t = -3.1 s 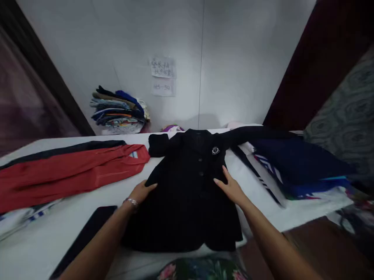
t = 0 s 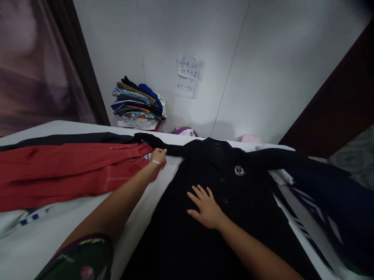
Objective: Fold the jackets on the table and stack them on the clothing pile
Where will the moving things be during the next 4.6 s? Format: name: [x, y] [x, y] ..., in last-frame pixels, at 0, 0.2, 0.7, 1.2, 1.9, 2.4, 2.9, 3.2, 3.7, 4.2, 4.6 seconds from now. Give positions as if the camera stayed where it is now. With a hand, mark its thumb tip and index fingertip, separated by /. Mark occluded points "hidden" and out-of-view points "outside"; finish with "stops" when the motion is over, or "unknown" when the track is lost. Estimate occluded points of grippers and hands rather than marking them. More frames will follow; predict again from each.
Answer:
black blazer with chest badge: [217, 199] [214, 199] [214, 199] [214, 199] [214, 199] [233, 195] [225, 195] [230, 197] [254, 214] [234, 209] [239, 216]
left hand: [167, 149]/[167, 153] [186, 163]/[182, 166] [183, 165]/[178, 163] [190, 179]/[184, 169] [191, 179]/[184, 169] unknown

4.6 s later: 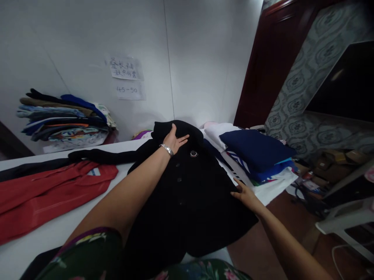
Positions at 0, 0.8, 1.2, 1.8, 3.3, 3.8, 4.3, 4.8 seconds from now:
black blazer with chest badge: [182, 188] [159, 198] [156, 197] [162, 196] [159, 197] [157, 198] [152, 204] [157, 203]
left hand: [173, 123]/[175, 128] [121, 129]/[119, 129] [129, 136]/[127, 142] [163, 196]/[167, 191] [165, 200]/[165, 203] [162, 199]/[166, 201] [160, 200]/[161, 203] [162, 195]/[167, 200]
right hand: [232, 192]/[233, 177] [176, 197]/[171, 189] [175, 180]/[176, 172] [183, 171]/[184, 168] [188, 181]/[187, 175] [184, 180]/[184, 179] [178, 171]/[187, 175] [193, 174]/[196, 178]

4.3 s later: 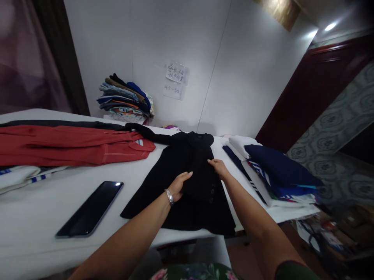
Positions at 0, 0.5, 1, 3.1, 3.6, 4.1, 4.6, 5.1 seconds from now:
left hand: [194, 173]/[192, 177] [195, 171]/[195, 178] [209, 172]/[206, 171] unknown
right hand: [207, 160]/[213, 165] [218, 167]/[218, 172] [220, 165]/[220, 166] [199, 143]/[202, 140] [199, 145]/[200, 144] [201, 166]/[203, 160] [205, 172]/[204, 168] [207, 193]/[204, 185]

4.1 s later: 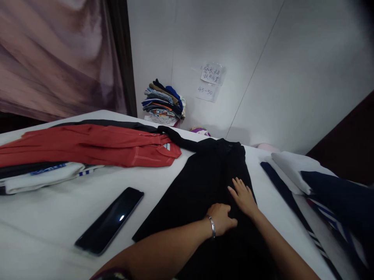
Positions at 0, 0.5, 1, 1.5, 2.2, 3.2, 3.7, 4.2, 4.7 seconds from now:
black blazer with chest badge: [212, 194] [213, 194] [210, 196] [211, 198] [213, 198] [211, 203] [210, 196] hidden hidden
right hand: [231, 188]/[233, 179] [236, 199]/[234, 190] [238, 236]/[234, 219] [256, 268]/[249, 241] [277, 269]/[268, 237] [221, 197]/[226, 185] [221, 199]/[225, 187] stops

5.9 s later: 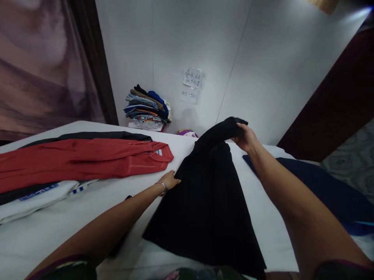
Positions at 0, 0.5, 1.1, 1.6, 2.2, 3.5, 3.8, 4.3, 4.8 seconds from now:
black blazer with chest badge: [205, 196] [218, 198] [220, 199] [220, 195] [217, 187] [216, 184] [219, 183] [220, 189] [219, 196]
left hand: [180, 182]/[176, 175] [217, 186]/[214, 178] [204, 168]/[214, 177] unknown
right hand: [236, 124]/[235, 125] [274, 118]/[275, 118] [232, 202]/[223, 200] [215, 151]/[213, 153] [213, 146]/[215, 147] [212, 152]/[215, 150] [212, 150]/[214, 152] [215, 155]/[216, 155] [215, 173]/[216, 165]

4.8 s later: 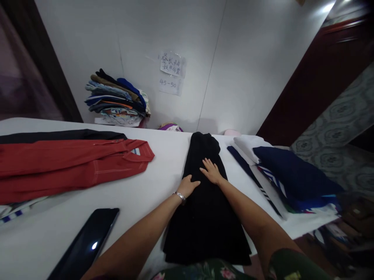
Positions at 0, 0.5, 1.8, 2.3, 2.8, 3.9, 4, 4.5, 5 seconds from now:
black blazer with chest badge: [206, 191] [205, 191] [169, 198] [173, 185] [193, 189] [193, 189] [193, 189] [193, 189] [192, 193]
right hand: [201, 168]/[202, 160] [216, 188]/[217, 177] [218, 154]/[217, 157] [246, 193]/[246, 190] [241, 167]/[240, 158] [227, 180]/[226, 174] [224, 175]/[223, 169] [212, 180]/[209, 173] [213, 180]/[210, 173]

